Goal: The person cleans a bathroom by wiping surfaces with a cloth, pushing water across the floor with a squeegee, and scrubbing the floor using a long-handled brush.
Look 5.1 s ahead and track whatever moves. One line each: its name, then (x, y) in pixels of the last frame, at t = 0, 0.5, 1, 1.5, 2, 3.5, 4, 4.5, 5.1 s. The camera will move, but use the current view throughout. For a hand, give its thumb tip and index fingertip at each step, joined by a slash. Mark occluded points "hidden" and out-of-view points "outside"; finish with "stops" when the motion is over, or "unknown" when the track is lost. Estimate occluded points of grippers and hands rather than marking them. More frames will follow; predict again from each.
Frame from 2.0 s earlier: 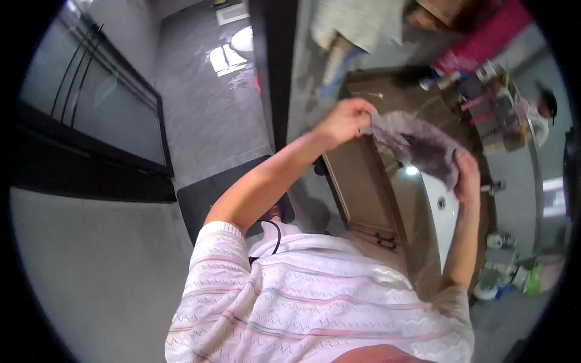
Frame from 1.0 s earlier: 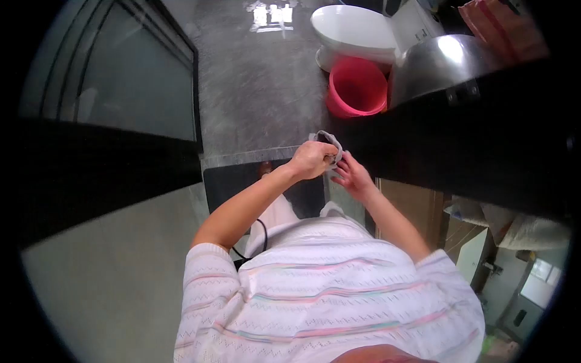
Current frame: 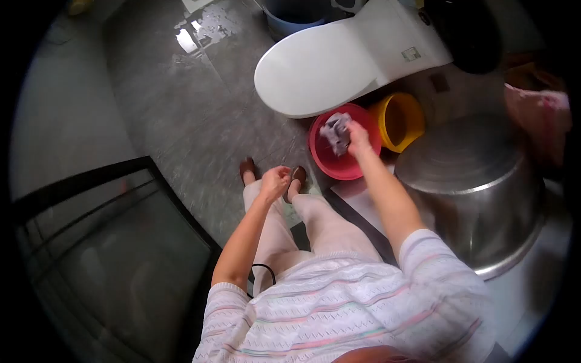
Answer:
grey-purple cloth: (336, 132) (344, 84) (343, 52) (263, 82) (378, 78) (355, 244) (373, 278) (381, 277) (379, 275)
left hand: (286, 176)/(288, 171) (294, 175)/(297, 174) (296, 155)/(299, 155) (292, 147)/(295, 147) (302, 147)/(305, 147) (480, 247)/(504, 243) unknown
right hand: (345, 121)/(342, 119) (328, 84)/(342, 74) (330, 49)/(338, 39) (258, 106)/(251, 93) (371, 65)/(381, 64) (357, 242)/(357, 237) (370, 276)/(369, 271) (378, 275)/(377, 271) (375, 273)/(375, 267)

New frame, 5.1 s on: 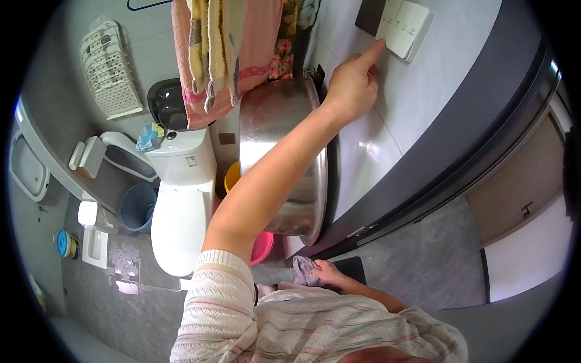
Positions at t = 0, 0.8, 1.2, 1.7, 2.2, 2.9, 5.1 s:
grey-purple cloth: (306, 270) (260, 277) (206, 289) (179, 273) (168, 225) (131, 245) hidden
left hand: (368, 77)/(379, 44) (59, 263)/(62, 240) (67, 313)/(63, 296) unknown
right hand: (312, 270)/(312, 267) (269, 274)/(267, 271) (215, 284)/(214, 282) (185, 266)/(183, 264) (167, 225)/(168, 217) (140, 274)/(144, 272) (81, 293)/(84, 292)

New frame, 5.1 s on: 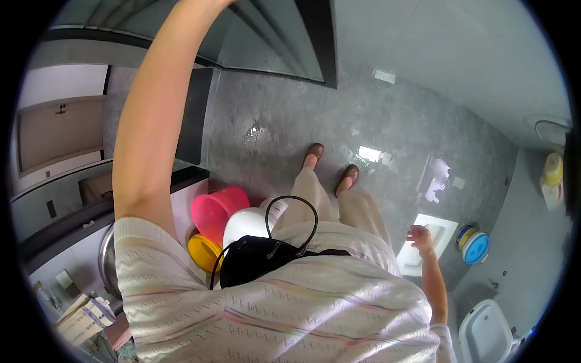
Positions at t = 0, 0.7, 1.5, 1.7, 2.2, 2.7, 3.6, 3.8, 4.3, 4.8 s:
grey-purple cloth: hidden hidden (212, 257) (216, 254) (229, 179) (273, 100) (213, 75) (222, 78) (273, 73) (266, 72)
black-framed frosted glass door: (245, 32) (240, 71) outside stops
left hand: outside (227, 13)/(214, 15) (241, 266)/(235, 266) (241, 253)/(238, 255) (238, 183)/(237, 181) (238, 144)/(237, 139) (222, 136)/(222, 133) stops
right hand: (413, 230)/(410, 227) (410, 187)/(406, 176) (323, 190)/(328, 187) (294, 183)/(296, 180) (232, 152)/(238, 149) (249, 110)/(251, 109) (211, 81)/(211, 81) (222, 82)/(221, 81) (256, 81)/(253, 82) (254, 81)/(252, 81)

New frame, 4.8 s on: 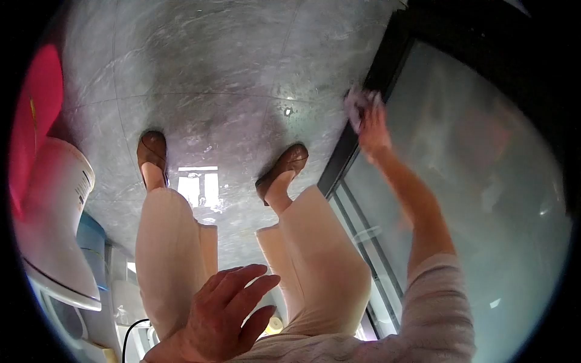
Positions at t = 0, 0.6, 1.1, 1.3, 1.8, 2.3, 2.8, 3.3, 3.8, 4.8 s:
grey-purple cloth: (361, 107) (380, 54) (331, 178) (362, 127) (331, 175) (316, 197) (312, 217) (319, 216) (367, 164) (405, 44)
left hand: (267, 312)/(271, 281) (263, 309)/(264, 278) (256, 303)/(260, 275) (262, 296)/(268, 273) (256, 306)/(260, 287) (250, 315)/(252, 298) (256, 309)/(256, 291) (253, 308)/(257, 291) (241, 307)/(245, 293) (256, 307)/(259, 288)
right hand: (364, 133)/(365, 116) (382, 74)/(382, 61) (334, 190)/(334, 177) (366, 147)/(366, 132) (331, 197)/(334, 182) (320, 209)/(320, 199) (312, 228)/(314, 220) (325, 234)/(326, 221) (390, 190)/(387, 174) (410, 71)/(409, 51)

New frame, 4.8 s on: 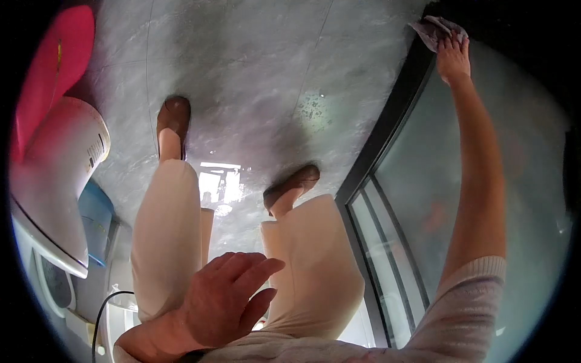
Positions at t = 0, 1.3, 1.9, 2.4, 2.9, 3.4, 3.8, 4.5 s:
grey-purple cloth: (439, 33) (327, 315) outside outside outside outside outside outside
black-framed frosted glass door: (463, 191) (463, 191) (463, 191) (499, 296) (518, 301) (507, 311) (496, 325) (491, 351)
left hand: (268, 295)/(277, 267) (235, 254)/(237, 235) unknown
right hand: (445, 59)/(443, 40) (334, 315)/(335, 308) outside outside outside outside outside outside

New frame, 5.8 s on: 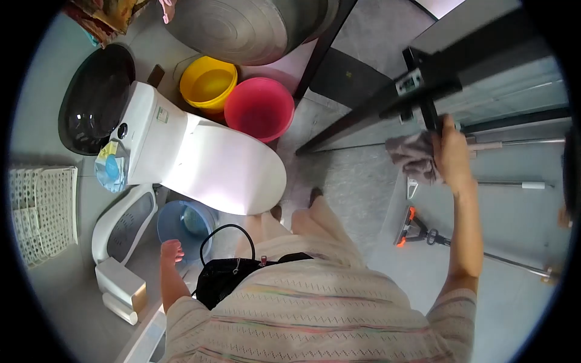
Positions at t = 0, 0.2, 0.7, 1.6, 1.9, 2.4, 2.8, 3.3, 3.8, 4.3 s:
grey-purple cloth: (414, 156) (405, 110) (390, 35) (385, 14) (324, 46) (225, 168) (228, 192) hidden hidden hidden
black-framed frosted glass door: (454, 100) (431, 76) (410, 66) (406, 63) (443, 86) stops
left hand: (179, 244)/(178, 241) (186, 249)/(186, 246) (223, 266)/(221, 264) (265, 313)/(264, 311) (277, 328)/(276, 325) (316, 321)/(313, 319) (352, 290)/(351, 284) (394, 262)/(392, 259) (458, 198)/(460, 194) (496, 195)/(497, 189)
right hand: (436, 133)/(440, 124) (419, 77)/(424, 72) (388, 8)/(395, 3) outside (332, 40)/(324, 32) (235, 164)/(226, 163) (263, 181)/(261, 180) (264, 253)/(263, 250) (279, 267)/(278, 264) (324, 256)/(321, 254)

